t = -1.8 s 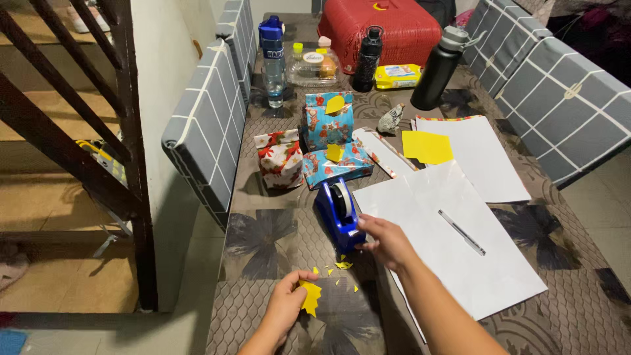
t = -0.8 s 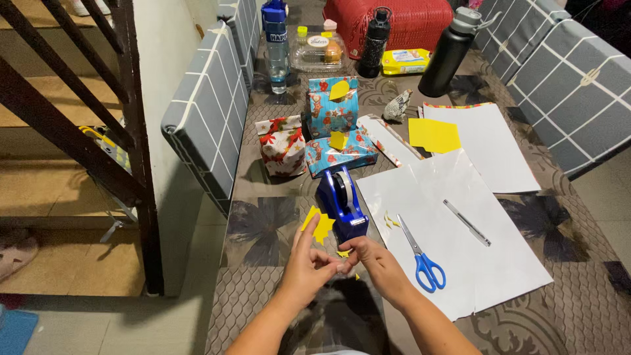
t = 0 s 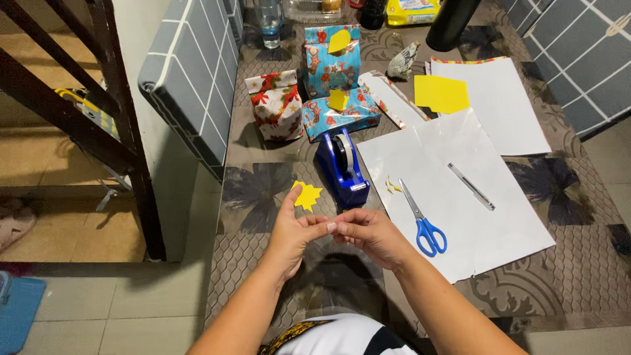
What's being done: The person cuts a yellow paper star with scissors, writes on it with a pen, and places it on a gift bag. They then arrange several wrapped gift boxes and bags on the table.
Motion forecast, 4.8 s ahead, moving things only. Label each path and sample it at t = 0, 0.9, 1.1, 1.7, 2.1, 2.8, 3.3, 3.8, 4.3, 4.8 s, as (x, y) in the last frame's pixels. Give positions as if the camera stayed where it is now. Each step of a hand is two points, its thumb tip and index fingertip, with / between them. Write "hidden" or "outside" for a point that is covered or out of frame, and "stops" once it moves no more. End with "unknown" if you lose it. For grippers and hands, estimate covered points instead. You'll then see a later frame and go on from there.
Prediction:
yellow paper star: (307, 195) (306, 195) (303, 195) (291, 192) (289, 196) (273, 214) (264, 203) (267, 150) (279, 100) (272, 97)
left hand: (329, 226)/(301, 188) (316, 225)/(302, 185) (318, 226)/(301, 185) (312, 218)/(288, 183) (304, 221)/(286, 191) (263, 215)/(266, 190) (257, 200)/(258, 181) (264, 147)/(270, 142) (244, 78)/(239, 74) (268, 94)/(261, 76)
right hand: (341, 225)/(334, 224) (333, 222)/(330, 224) (330, 223)/(328, 224) (327, 223)/(328, 216) (326, 219)/(326, 217) (279, 217)/(291, 205) (261, 230)/(267, 200) (275, 156)/(266, 148) (286, 100)/(286, 100) (279, 99)/(286, 98)

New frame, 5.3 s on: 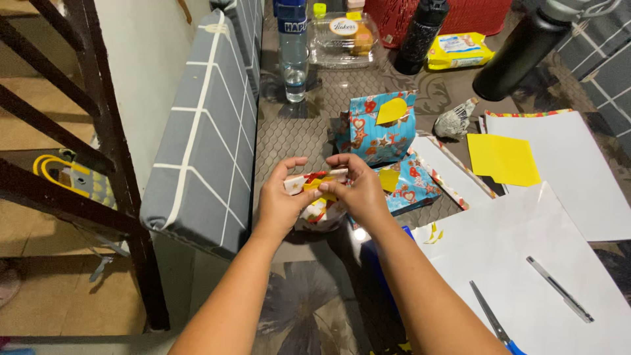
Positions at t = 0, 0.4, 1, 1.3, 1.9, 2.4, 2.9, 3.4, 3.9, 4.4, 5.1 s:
yellow paper star: (318, 187) (310, 156) (313, 145) stops
red and white gift bag: (318, 199) (306, 169) (310, 159) stops
crumpled newspaper ball: (455, 120) (455, 120) (455, 120) (455, 120) (455, 120) (455, 120) (455, 120) (455, 120) (455, 120) (457, 121) outside
yellow paper scraps: (399, 348) (399, 348) (399, 348) (399, 348) outside outside outside outside outside stops
left hand: (319, 193)/(306, 161) (306, 157)/(290, 130) (308, 158)/(278, 130) (364, 332)/(363, 304) outside/(387, 349) outside outside/(394, 350) outside/(383, 338) (380, 350)/(354, 317) (352, 351)/(334, 323) outside/(363, 343)
right hand: (322, 185)/(328, 160) (428, 182)/(429, 173) (430, 247)/(433, 245) (441, 346)/(438, 338) outside/(407, 350) outside outside/(430, 351) outside/(461, 337) (462, 142)/(488, 130) (456, 128)/(467, 110) outside

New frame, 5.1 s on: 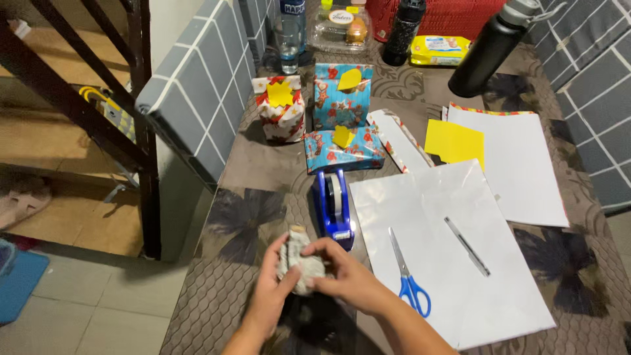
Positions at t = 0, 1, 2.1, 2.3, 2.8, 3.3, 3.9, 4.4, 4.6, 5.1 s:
crumpled newspaper ball: (300, 264) (268, 290) (283, 296) (289, 295) (287, 297) (277, 289) (276, 295) (273, 296) (276, 296) (278, 286)
left hand: (295, 270)/(287, 240) (264, 291)/(257, 274) (288, 310)/(280, 280) (291, 326)/(279, 289) (286, 308)/(281, 294) (258, 294)/(255, 287) (255, 318)/(261, 285) (257, 312)/(258, 277) (260, 310)/(259, 275) (259, 305)/(257, 270)
right hand: (310, 286)/(306, 256) (303, 298)/(300, 282) (285, 320)/(288, 312) (291, 314)/(295, 319) (299, 307)/(296, 308) (302, 288)/(304, 287) (290, 282)/(292, 279) (271, 287)/(266, 282) (277, 282)/(279, 277) (333, 292)/(341, 254)

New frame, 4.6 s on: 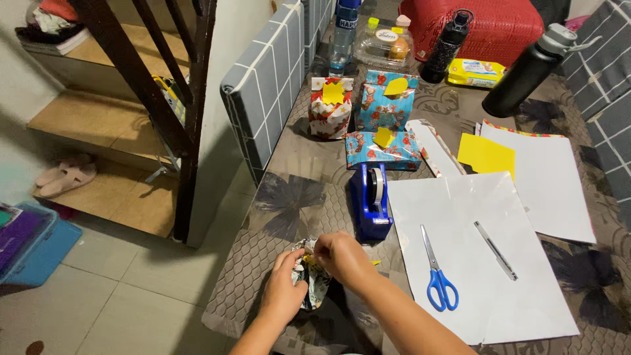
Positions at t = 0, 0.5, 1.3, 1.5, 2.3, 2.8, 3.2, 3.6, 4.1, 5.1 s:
crumpled newspaper ball: (312, 276) (314, 267) (310, 273) (315, 275) (303, 267) (301, 271) (304, 272) (317, 288) (310, 274) (324, 285)
yellow paper scraps: hidden (358, 268) (345, 277) (334, 263) (346, 275) (295, 263) (296, 265) (314, 279) (304, 268) (323, 275)
left hand: (300, 283)/(301, 251) (299, 278)/(300, 247) (297, 283)/(296, 251) (302, 284)/(301, 252) (287, 278)/(286, 251) (285, 280)/(287, 252) (289, 282)/(292, 253) (307, 291)/(310, 261) (296, 282)/(299, 253) (311, 288)/(318, 258)
right hand: (319, 259)/(320, 254) (368, 275)/(377, 242) (356, 267)/(353, 262) (334, 256)/(340, 252) (333, 291)/(363, 253) (342, 283)/(343, 276) (347, 278)/(346, 275) (317, 263)/(321, 259) (350, 283)/(352, 269) (340, 264)/(339, 259)

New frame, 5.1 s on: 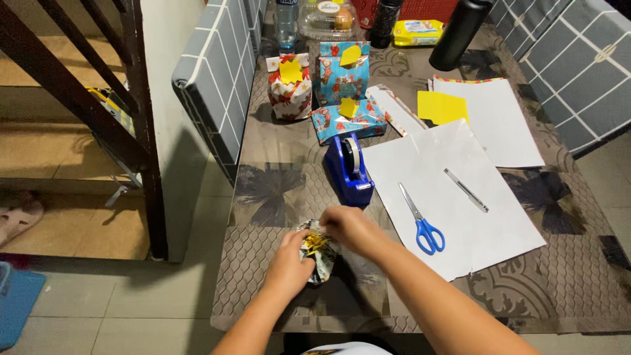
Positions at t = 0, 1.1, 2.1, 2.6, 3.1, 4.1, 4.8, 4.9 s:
crumpled newspaper ball: (317, 252) (376, 217) (364, 235) hidden hidden hidden (369, 222) (369, 222)
yellow paper sheet: (442, 107) (442, 107) (442, 107) (439, 103) (508, 143) (493, 121) stops
large white-backed wrapping paper sheet: (450, 199) (450, 199) (450, 199) (450, 199) (450, 199) (435, 194) (459, 180) (461, 183)
left hand: (306, 258)/(306, 229) (389, 234)/(370, 196) (365, 230)/(356, 241) (374, 227)/(364, 230) (369, 229)/(364, 226) (404, 232)/(401, 215) (449, 195)/(460, 174) (454, 209)/(464, 187)
right hand: (328, 229)/(326, 225) (368, 247)/(367, 223) (461, 146)/(467, 138) (446, 116)/(472, 111) (527, 154)/(524, 139) (488, 148)/(495, 155) (519, 163)/(511, 167) (519, 179)/(512, 183)

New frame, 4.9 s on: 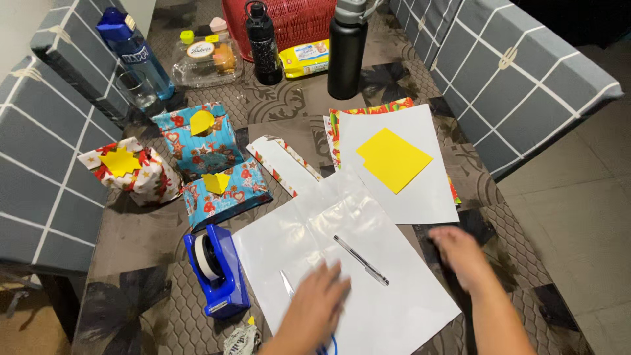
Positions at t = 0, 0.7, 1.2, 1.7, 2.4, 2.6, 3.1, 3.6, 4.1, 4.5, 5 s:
large white-backed wrapping paper sheet: (346, 271) (322, 288) (335, 289) (339, 305) stops
black ink pen: (361, 260) (361, 260) (361, 260) (361, 260) (361, 260) (361, 260) (361, 260) (351, 277) (326, 296) (292, 312) hidden
slim clear-barreled pen: hidden (368, 224) (365, 250) (360, 285) (362, 303) (358, 299) (346, 297) (295, 303) (307, 298) (283, 317) hidden
blue-handled scissors: (303, 318) (303, 318) (303, 318) (303, 318) (303, 318) (303, 318) (303, 318) (308, 329) (313, 341) (284, 344) outside
left hand: (339, 309)/(348, 279) (335, 282)/(326, 297) (360, 278)/(355, 258) (360, 296)/(373, 298) (360, 305)/(377, 319) (357, 305)/(372, 319) (347, 304)/(357, 318) (306, 311)/(287, 306) (315, 308)/(300, 296) (293, 329)/(285, 311) outside
right hand: (431, 233)/(427, 235) (374, 257)/(386, 251) (396, 269)/(394, 270) (442, 232)/(400, 231) (388, 272)/(361, 258) (374, 268)/(358, 255) (358, 278)/(350, 273) (366, 302)/(351, 297) (324, 311)/(329, 297) (307, 332)/(306, 332) (251, 326)/(259, 313)

